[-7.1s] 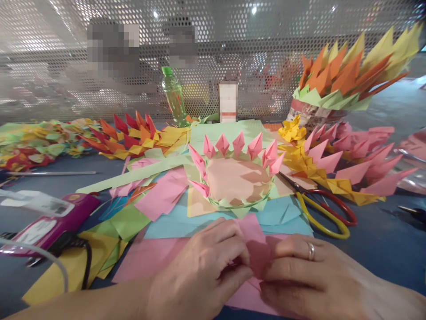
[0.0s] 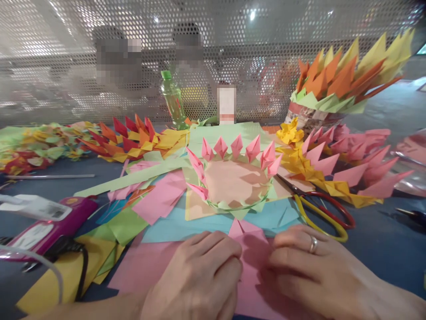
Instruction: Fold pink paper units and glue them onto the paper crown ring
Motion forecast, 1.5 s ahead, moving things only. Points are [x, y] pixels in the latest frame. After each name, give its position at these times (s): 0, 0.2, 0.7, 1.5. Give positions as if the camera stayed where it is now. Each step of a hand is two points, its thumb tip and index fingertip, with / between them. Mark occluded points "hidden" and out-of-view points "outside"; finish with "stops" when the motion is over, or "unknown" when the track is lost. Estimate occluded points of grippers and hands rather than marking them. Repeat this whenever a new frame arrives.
left hand: [235, 263]/[243, 280] [247, 271]/[246, 291] [246, 260]/[244, 277] [241, 257]/[244, 266]
right hand: [281, 272]/[269, 291] [274, 275]/[273, 296] [288, 304]/[271, 314] [279, 300]/[273, 305]

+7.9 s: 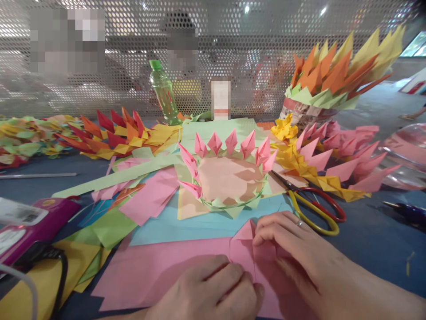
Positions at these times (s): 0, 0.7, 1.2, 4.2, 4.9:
right hand: [279, 252]/[261, 255] [281, 258]/[261, 254] [272, 278]/[271, 292] [256, 281]/[267, 294] [263, 290]/[265, 305]

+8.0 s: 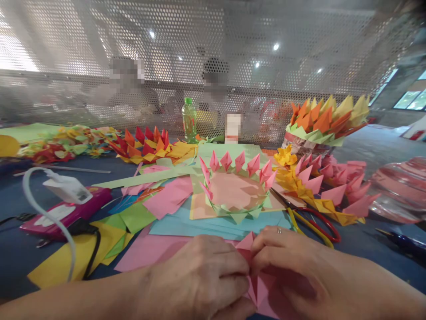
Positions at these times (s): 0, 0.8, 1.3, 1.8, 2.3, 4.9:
small folded pink paper: [254, 268] [250, 270] [250, 246] [253, 245] [248, 241] [246, 253]
left hand: [255, 298]/[241, 309] [233, 248]/[237, 254] [236, 259]/[249, 251] [248, 259]/[246, 263] [245, 259]/[240, 266] unknown

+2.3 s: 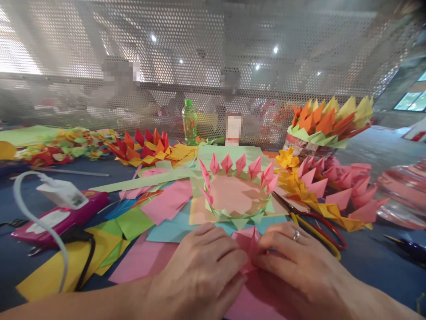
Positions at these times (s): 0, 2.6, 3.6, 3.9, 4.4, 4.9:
small folded pink paper: [250, 249] [248, 262] [247, 261] [248, 258] stops
right hand: [262, 264]/[254, 269] [248, 269]/[263, 275] [246, 267]/[264, 274] [248, 265]/[264, 275] [259, 254]/[266, 261] [272, 256]/[260, 257]

